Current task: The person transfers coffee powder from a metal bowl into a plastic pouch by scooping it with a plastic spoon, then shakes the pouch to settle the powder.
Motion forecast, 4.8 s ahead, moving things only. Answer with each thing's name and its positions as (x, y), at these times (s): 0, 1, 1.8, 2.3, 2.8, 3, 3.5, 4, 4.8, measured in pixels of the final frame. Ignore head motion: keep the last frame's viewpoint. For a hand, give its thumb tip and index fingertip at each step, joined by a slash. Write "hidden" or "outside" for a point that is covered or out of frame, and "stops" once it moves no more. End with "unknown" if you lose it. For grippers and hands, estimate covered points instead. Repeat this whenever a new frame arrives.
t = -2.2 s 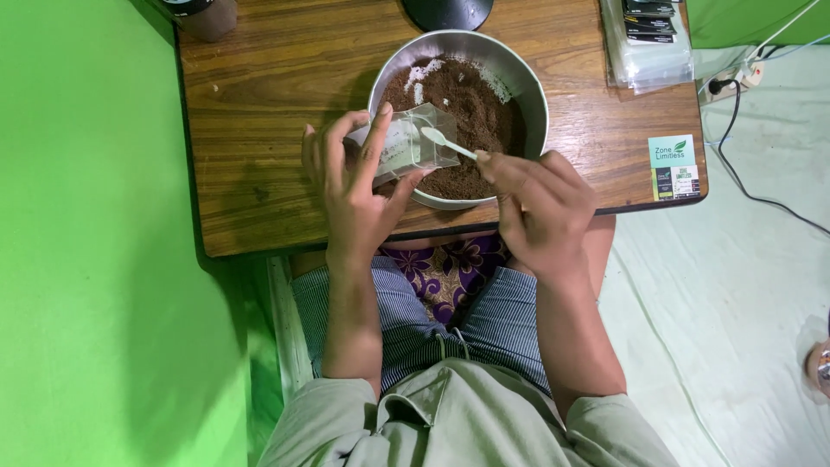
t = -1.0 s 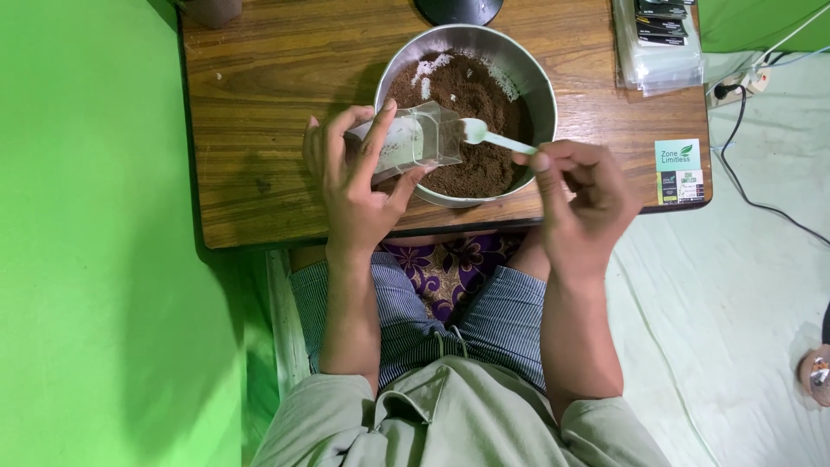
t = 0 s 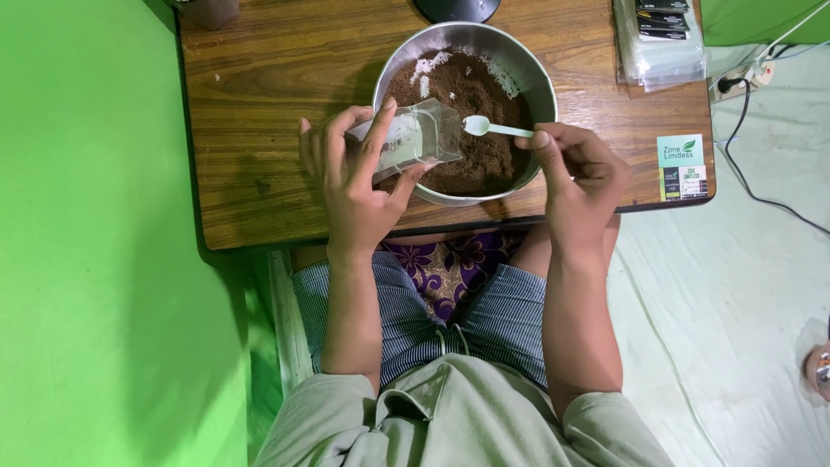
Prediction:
clear plastic coffee pouch with black label: (407, 139) (405, 140) (422, 150) (429, 124) (425, 119) (427, 118) (416, 124) (464, 120) (469, 96)
small white plastic spoon: (503, 130) (492, 143) (488, 159) (511, 115) (525, 99) (509, 106) (509, 107) (520, 122) (523, 124)
left hand: (436, 157)/(397, 102) (431, 160)/(391, 103) (449, 169)/(416, 108) (443, 146)/(414, 83) (441, 138)/(415, 73) (444, 136)/(422, 72) (434, 140)/(410, 83) (475, 150)/(482, 77) (484, 133)/(481, 102)
right hand: (538, 134)/(537, 128) (512, 148)/(510, 143) (536, 162)/(520, 169) (532, 124)/(530, 121) (554, 107)/(566, 105) (539, 114)/(551, 108) (536, 109)/(537, 106) (538, 123)/(542, 108) (543, 130)/(548, 116)

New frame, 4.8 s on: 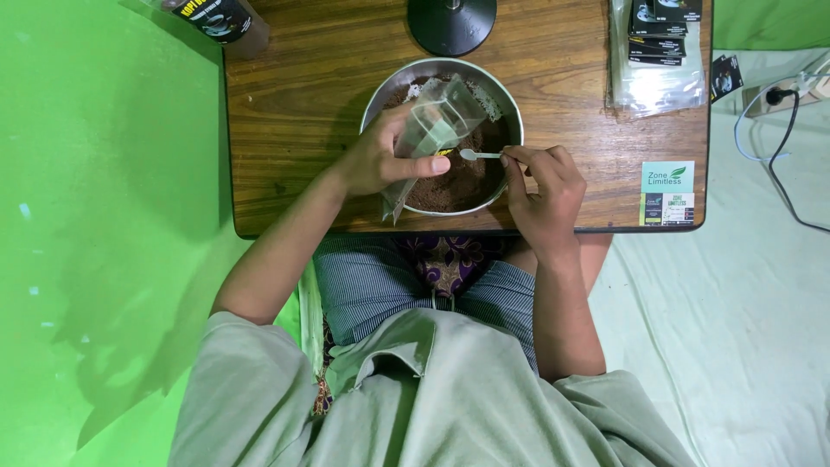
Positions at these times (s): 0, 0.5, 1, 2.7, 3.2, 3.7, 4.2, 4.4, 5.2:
clear plastic coffee pouch with black label: (428, 137) (363, 142) (391, 150) (204, 225) (183, 270) (199, 208) (278, 181) (290, 173) (327, 192)
small white plastic spoon: (488, 156) (471, 151) (490, 132) (540, 165) (503, 159) (462, 153) (415, 145) (403, 154) (429, 193)
left hand: (438, 169)/(443, 140) (398, 167)/(370, 112) (409, 168)/(379, 105) (242, 235)/(190, 222) (205, 253)/(200, 240) (230, 207)/(170, 185) (292, 190)/(239, 160) (310, 200)/(252, 159) (344, 214)/(291, 170)
right hand: (508, 160)/(507, 149) (487, 156)/(491, 151) (520, 137)/(537, 134) (552, 171)/(549, 173) unknown

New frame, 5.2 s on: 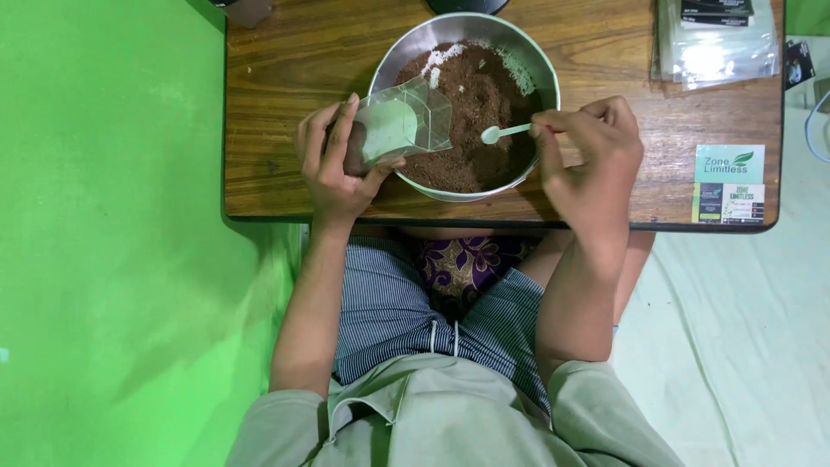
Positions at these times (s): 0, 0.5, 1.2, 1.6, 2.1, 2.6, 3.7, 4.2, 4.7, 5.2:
clear plastic coffee pouch with black label: (396, 126) (398, 127) (399, 124) (402, 123) (400, 124) (397, 126) (346, 109) (378, 116) (388, 120) (347, 108)
small white plastic spoon: (512, 130) (501, 128) (454, 133) (489, 134) (530, 118) (452, 136) (486, 134) (510, 114) (439, 136) (513, 132)
left hand: (411, 155)/(358, 97) (411, 153)/(363, 99) (412, 152)/(364, 98) (414, 154)/(364, 98) (413, 154)/(362, 100) (411, 154)/(357, 100) (376, 134)/(311, 90) (396, 146)/(332, 92) (404, 149)/(345, 96) (374, 139)/(310, 90)
right hand: (542, 122)/(536, 122) (533, 125)/(526, 125) (510, 148)/(482, 144) (515, 131)/(503, 124) (561, 116)/(569, 110) (496, 155)/(482, 153) (508, 138)/(507, 133) (542, 114)/(557, 110) (481, 150)/(479, 155) (535, 136)/(532, 127)

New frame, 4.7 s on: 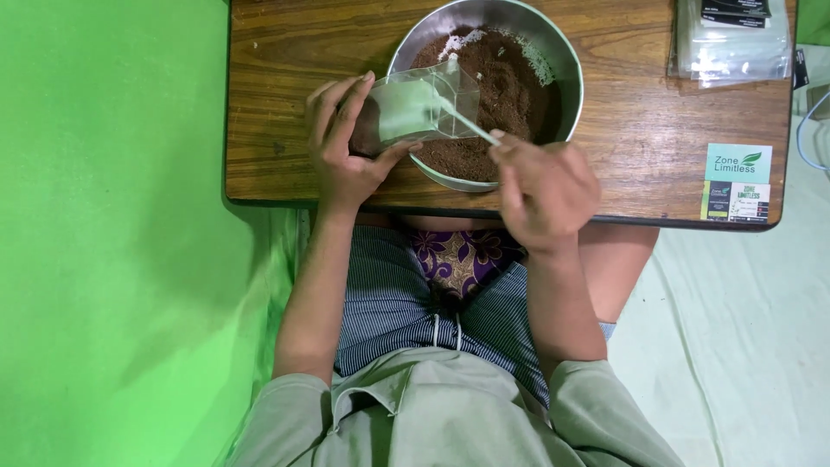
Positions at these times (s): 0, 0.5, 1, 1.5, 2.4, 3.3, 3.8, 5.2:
clear plastic coffee pouch with black label: (412, 108) (375, 91) (226, 102) (230, 110) (299, 107) (367, 107) (422, 128) (428, 136)
small white plastic spoon: (469, 125) (539, 127) (540, 123) (535, 131) (540, 128) (544, 127) (556, 116) (543, 116)
left hand: (425, 139)/(372, 79) (398, 125)/(340, 68) (233, 131)/(236, 92) (225, 139)/(250, 90) (341, 140)/(334, 104) (357, 148)/(336, 124) (398, 160)/(373, 125) (392, 153)/(389, 121)
right hand: (509, 142)/(510, 146) (561, 133)/(560, 123) (567, 126)/(577, 118) (564, 130)/(573, 123) (573, 122)/(583, 122) (583, 116)/(593, 114) (606, 112)/(614, 111) (577, 111)/(580, 110)

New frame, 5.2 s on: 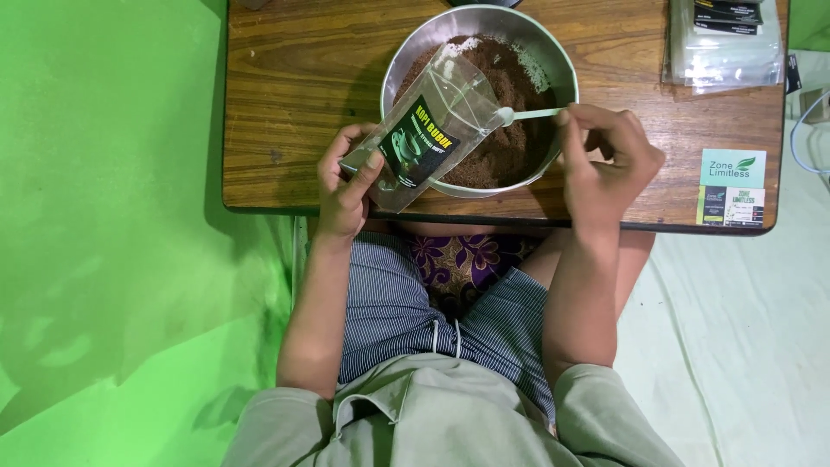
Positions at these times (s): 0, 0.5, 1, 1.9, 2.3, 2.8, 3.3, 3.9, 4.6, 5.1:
small white plastic spoon: (533, 114) (576, 95) (549, 118) (536, 110) (515, 131) (543, 117) (515, 123) (515, 125) (560, 108) (546, 122)
left hand: (388, 151)/(384, 121) (389, 161)/(384, 134) (398, 155)/(390, 136) (409, 168)/(387, 135) (400, 158)/(384, 130) (404, 163)/(388, 140) (408, 165)/(391, 141) (400, 162)/(385, 139) (396, 175)/(383, 145) (399, 167)/(380, 142)
right hand: (566, 108)/(569, 107) (617, 106)/(631, 111) (587, 135)/(586, 144) (574, 106)/(587, 107) (542, 136)/(538, 129) (578, 114)/(592, 115) (552, 124)/(560, 128) (546, 131)/(541, 128) (599, 119)/(616, 120) (585, 134)/(587, 139)

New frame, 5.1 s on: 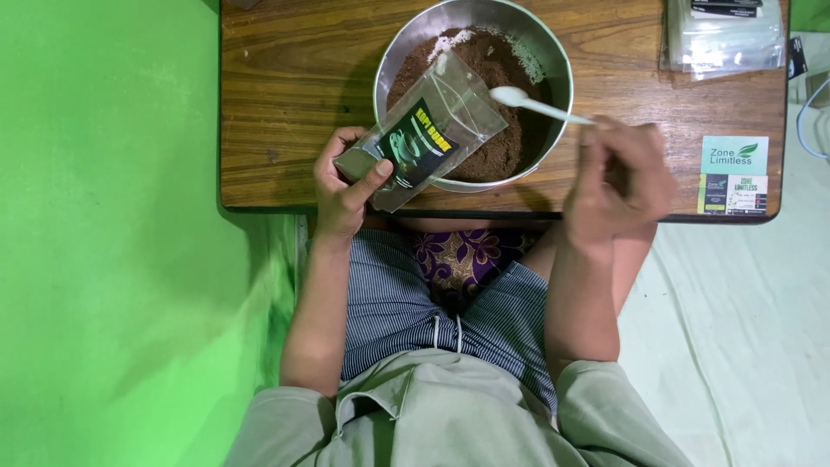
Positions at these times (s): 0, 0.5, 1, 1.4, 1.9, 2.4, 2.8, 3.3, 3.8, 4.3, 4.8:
clear plastic coffee pouch with black label: (420, 136) (349, 105) (360, 111) (367, 113) (366, 115) (369, 115) (369, 115) (379, 117) (407, 140) (414, 141) (321, 102)
small white plastic spoon: (545, 109) (437, 151) (493, 139) (475, 136) (482, 167) (529, 100) (518, 124) (520, 114) (540, 100) (535, 103) (536, 95)
left hand: (394, 160)/(374, 134) (322, 142)/(316, 132) (326, 147)/(318, 135) (330, 151)/(323, 135) (335, 160)/(325, 139) (338, 159)/(328, 141) (335, 157)/(326, 139) (335, 154)/(327, 138) (356, 156)/(355, 141) (367, 159)/(367, 142) (343, 156)/(308, 126)
right hand: (586, 120)/(588, 125) (465, 145)/(457, 156) (539, 132)/(523, 137) (513, 134)/(506, 145) (517, 160)/(513, 158) (558, 106)/(554, 101) (539, 130)/(531, 127) (543, 125)/(550, 122) (567, 129)/(580, 125) (573, 130)/(570, 135) (565, 121)/(570, 120)

